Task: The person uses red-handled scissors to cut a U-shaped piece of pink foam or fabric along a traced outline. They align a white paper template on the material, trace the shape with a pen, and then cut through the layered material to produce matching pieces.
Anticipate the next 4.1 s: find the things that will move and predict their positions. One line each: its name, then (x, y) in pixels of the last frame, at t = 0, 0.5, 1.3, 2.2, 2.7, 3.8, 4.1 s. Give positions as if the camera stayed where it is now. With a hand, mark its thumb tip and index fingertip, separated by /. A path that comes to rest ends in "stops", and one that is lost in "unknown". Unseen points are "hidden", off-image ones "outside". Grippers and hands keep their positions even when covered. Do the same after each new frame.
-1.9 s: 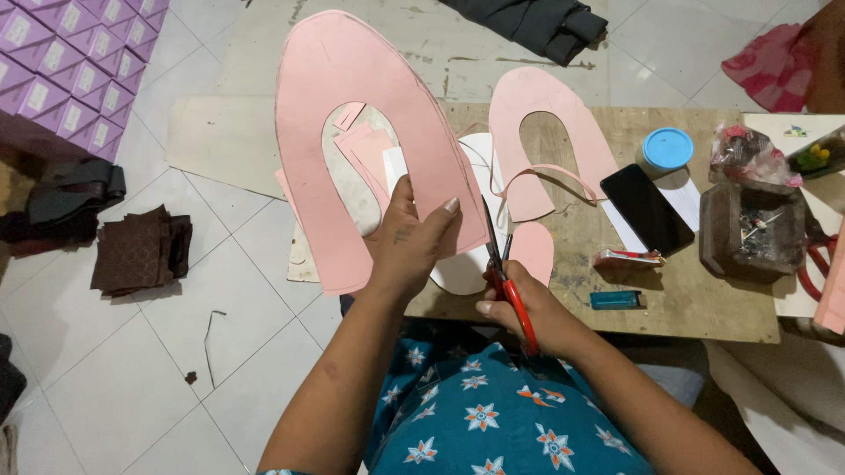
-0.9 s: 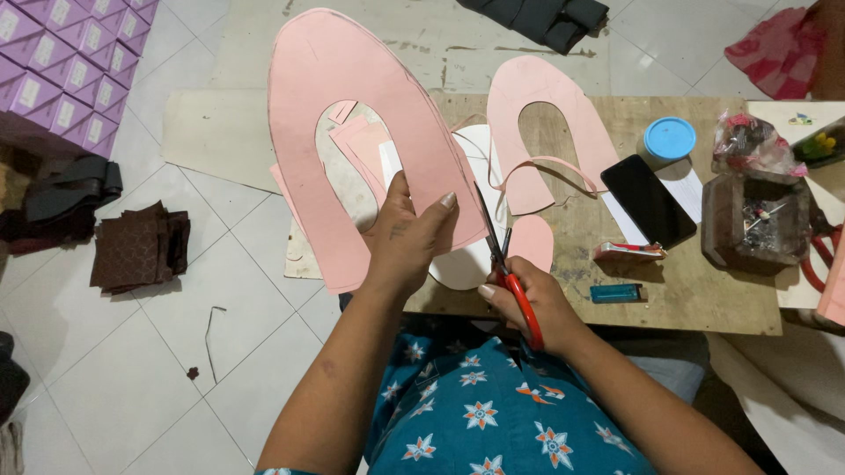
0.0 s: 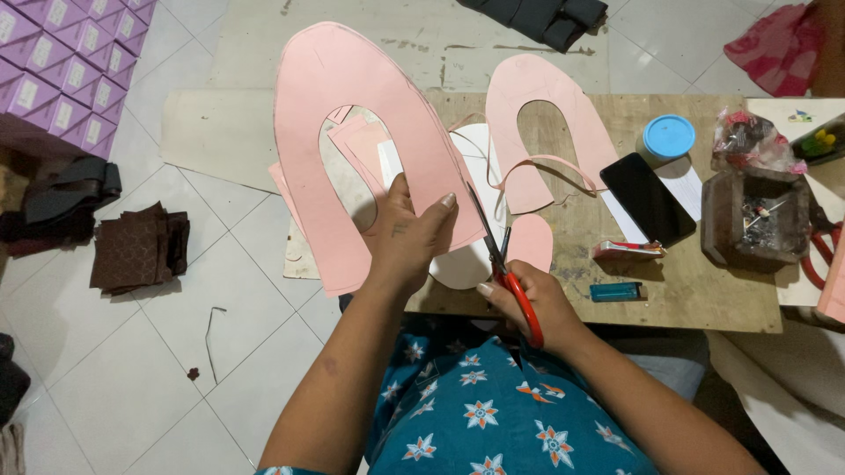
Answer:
pink U-shaped sheet: (374, 100) (390, 110) (392, 118) (402, 136) (403, 140) (415, 159) (415, 161)
left hand: (451, 197)/(437, 173) (462, 217)/(450, 186) (464, 218)/(451, 192) (462, 219)/(453, 194) (461, 219)/(453, 195) (471, 230)/(463, 203) (471, 231)/(464, 205)
right hand: (484, 289)/(496, 296) (480, 286)/(491, 288) (481, 288)/(494, 294) (491, 292)/(492, 284) (492, 294)/(492, 286) (496, 289)/(493, 278) (495, 292)/(501, 289)

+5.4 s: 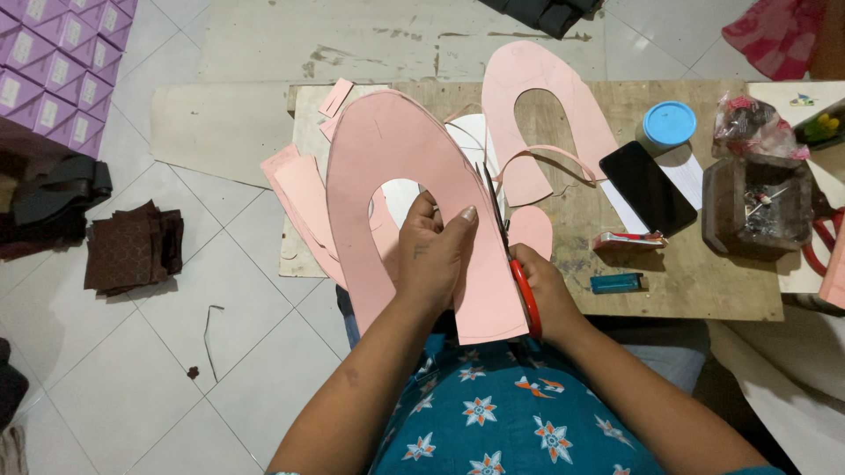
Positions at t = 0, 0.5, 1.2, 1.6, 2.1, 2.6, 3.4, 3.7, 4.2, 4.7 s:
pink U-shaped sheet: (415, 165) (412, 160) (412, 163) (413, 165) (419, 172) (418, 174) (408, 159) (400, 151) (408, 159) (435, 137)
red-handled scissors: (510, 256) (508, 256) (509, 256) (509, 258) (510, 256) (509, 256) (514, 243) (522, 233) (512, 242) (545, 211)
left hand: (469, 212)/(462, 188) (466, 212)/(459, 188) (466, 210)/(460, 188) (465, 212)/(458, 190) (474, 224)/(467, 204) (471, 222)/(467, 204) (469, 214)/(463, 206) (462, 210)/(457, 202) (461, 210)/(457, 220) (436, 212)/(455, 177)
right hand: (493, 282)/(498, 271) (499, 277)/(501, 272) (491, 279)/(495, 269) (498, 279)/(499, 274) (496, 276)/(496, 270) (497, 278)/(501, 279) (499, 266)/(508, 273) (500, 256)/(510, 265) (488, 275)/(501, 264) (514, 235)/(506, 230)

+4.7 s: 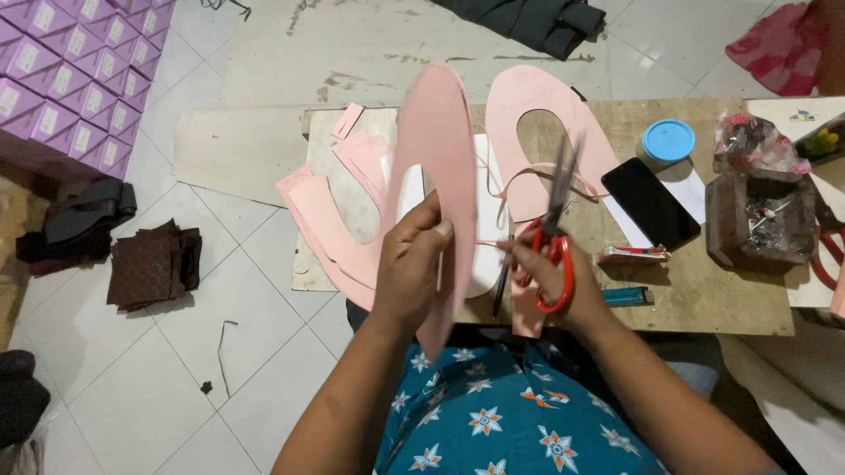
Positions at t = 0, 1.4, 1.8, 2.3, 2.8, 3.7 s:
pink U-shaped sheet: (440, 156) (418, 217) (419, 221) (412, 223) (393, 223) (407, 224)
red-handled scissors: (549, 226) (553, 198) (538, 214) (618, 221) (566, 227) (508, 234)
left hand: (442, 226)/(460, 194) (437, 248)/(433, 225) (439, 249)/(439, 236) (433, 250)/(426, 234) (420, 248)/(410, 231) (429, 253)/(422, 237)
right hand: (519, 249)/(511, 245) (521, 231)/(528, 212) (512, 234)/(536, 223) (594, 262)/(564, 255) unknown

